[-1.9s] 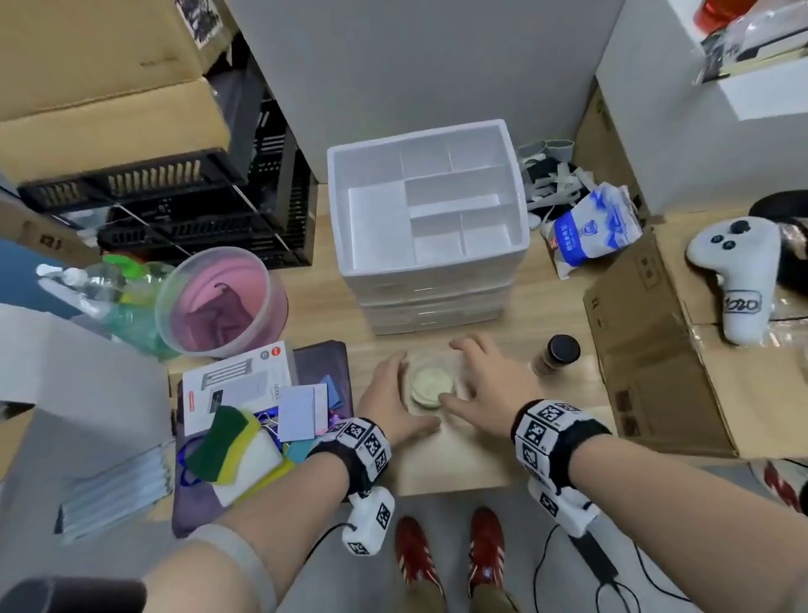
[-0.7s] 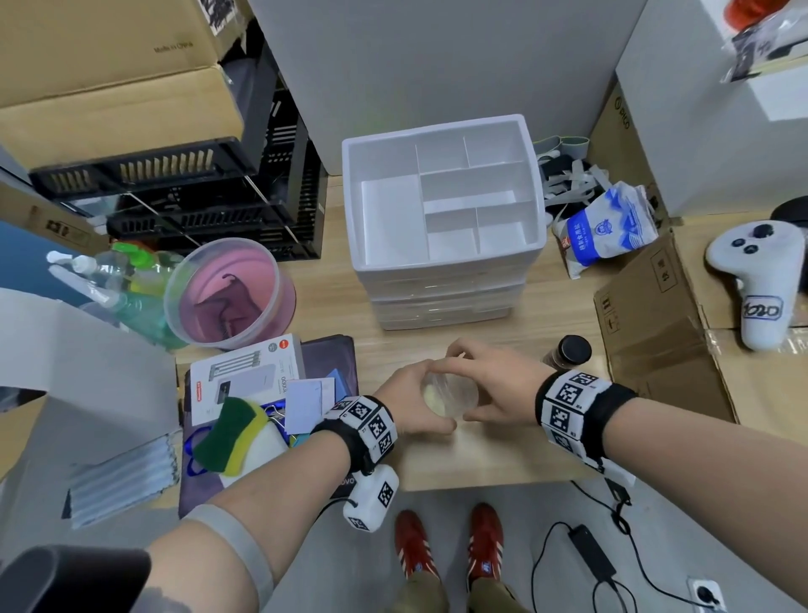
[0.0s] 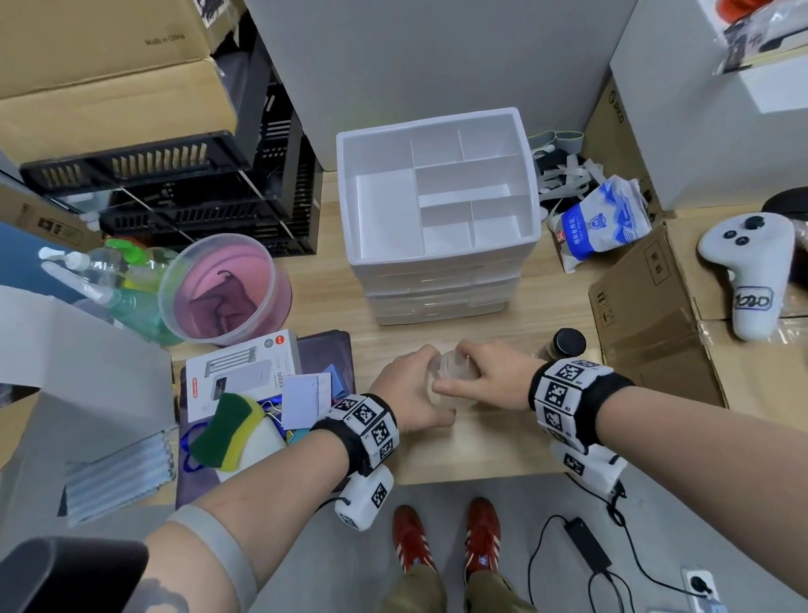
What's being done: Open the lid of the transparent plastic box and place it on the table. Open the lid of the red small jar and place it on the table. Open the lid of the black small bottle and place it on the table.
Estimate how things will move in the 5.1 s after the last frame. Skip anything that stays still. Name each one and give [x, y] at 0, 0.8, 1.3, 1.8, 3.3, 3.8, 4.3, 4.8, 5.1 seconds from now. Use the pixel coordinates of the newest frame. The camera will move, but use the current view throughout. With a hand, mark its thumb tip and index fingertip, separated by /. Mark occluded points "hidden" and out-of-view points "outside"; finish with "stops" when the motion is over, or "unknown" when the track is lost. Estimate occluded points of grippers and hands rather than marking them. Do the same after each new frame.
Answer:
round transparent plastic box: [451, 375] [443, 369] [415, 369] [433, 373] [411, 361] hidden hidden hidden hidden
small red jar with gold lid: hidden hidden [504, 377] [484, 370] [479, 369] [489, 387] stops
small bottle with black cap: [563, 346] [563, 346] [563, 346] [563, 346] [563, 346] [561, 344] [529, 348] [509, 341] [506, 344]
left hand: [454, 416]/[442, 378] [452, 402]/[436, 357] [435, 394]/[408, 348] [456, 401]/[444, 339] [461, 380]/[471, 350] [468, 365]/[480, 339] [503, 367]/[495, 322] [505, 365]/[501, 346] [505, 368]/[501, 343]
right hand: [432, 387]/[460, 369] [445, 390]/[458, 332] [512, 389]/[505, 361] [478, 390]/[483, 367] [474, 376]/[480, 358] [553, 349]/[565, 318] [525, 357]/[529, 332] [500, 338]/[523, 346] [504, 351]/[508, 324]

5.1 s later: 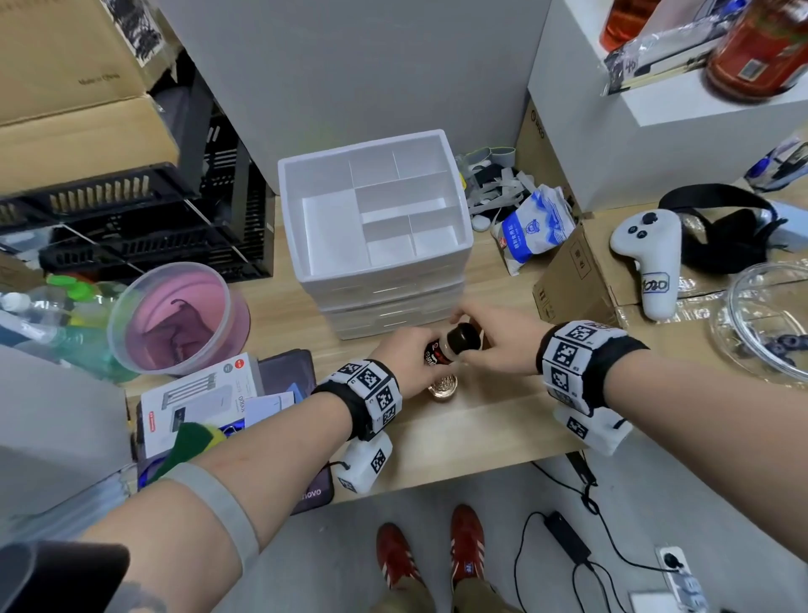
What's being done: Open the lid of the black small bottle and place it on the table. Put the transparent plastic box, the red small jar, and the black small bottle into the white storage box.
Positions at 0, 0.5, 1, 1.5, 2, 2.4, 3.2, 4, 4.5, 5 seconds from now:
round transparent plastic box: hidden hidden hidden [399, 382] [412, 380] [389, 318] [335, 226] [321, 224] [321, 230] [323, 232]
small red jar with gold lid: [443, 386] [443, 386] [443, 386] [443, 386] [437, 384] [432, 332] [405, 141] [362, 188] stops
small bottle with black cap: [452, 344] [457, 348] [470, 330] [476, 341] [483, 354] [488, 364] [467, 174] [420, 219] [415, 218] [377, 209]
left hand: [457, 368]/[452, 345] [458, 372]/[454, 356] [455, 376]/[439, 316] [405, 405]/[394, 358] [414, 399]/[406, 359] [394, 349]/[382, 296] [316, 241]/[321, 199] [321, 200]/[294, 180] [318, 210]/[296, 210] [322, 213]/[298, 214]
right hand: [452, 351]/[455, 326] [460, 357]/[463, 334] [458, 340]/[475, 319] [457, 388]/[456, 360] [442, 393]/[444, 371] [433, 353]/[424, 314] [411, 169]/[392, 137] [356, 210]/[355, 185] [360, 202]/[367, 144] [353, 239]/[363, 187]

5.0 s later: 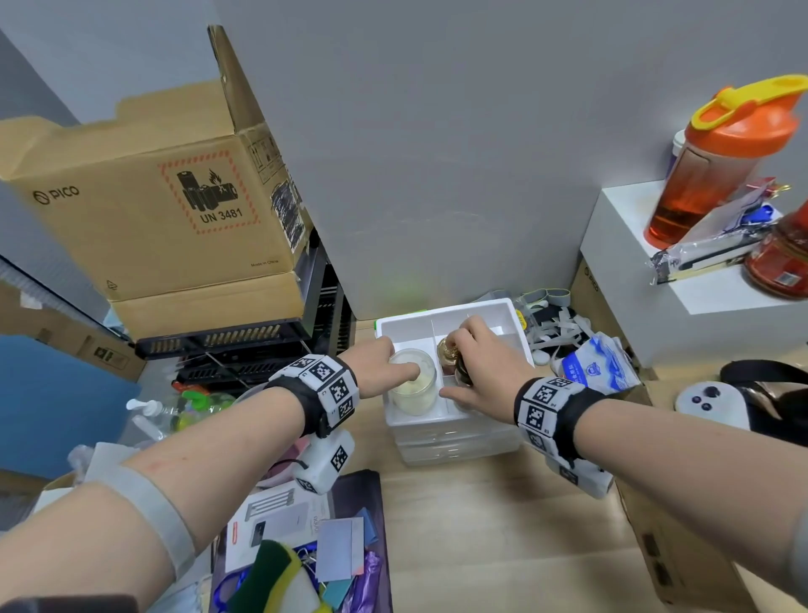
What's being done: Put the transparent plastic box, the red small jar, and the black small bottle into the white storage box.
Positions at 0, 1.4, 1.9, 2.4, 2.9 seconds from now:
left hand: [416, 370]/[393, 364] [401, 367]/[392, 371] stops
right hand: [440, 394]/[450, 349] [467, 409]/[464, 342] [482, 388]/[457, 325] [464, 357]/[433, 329] [486, 359]/[438, 322]

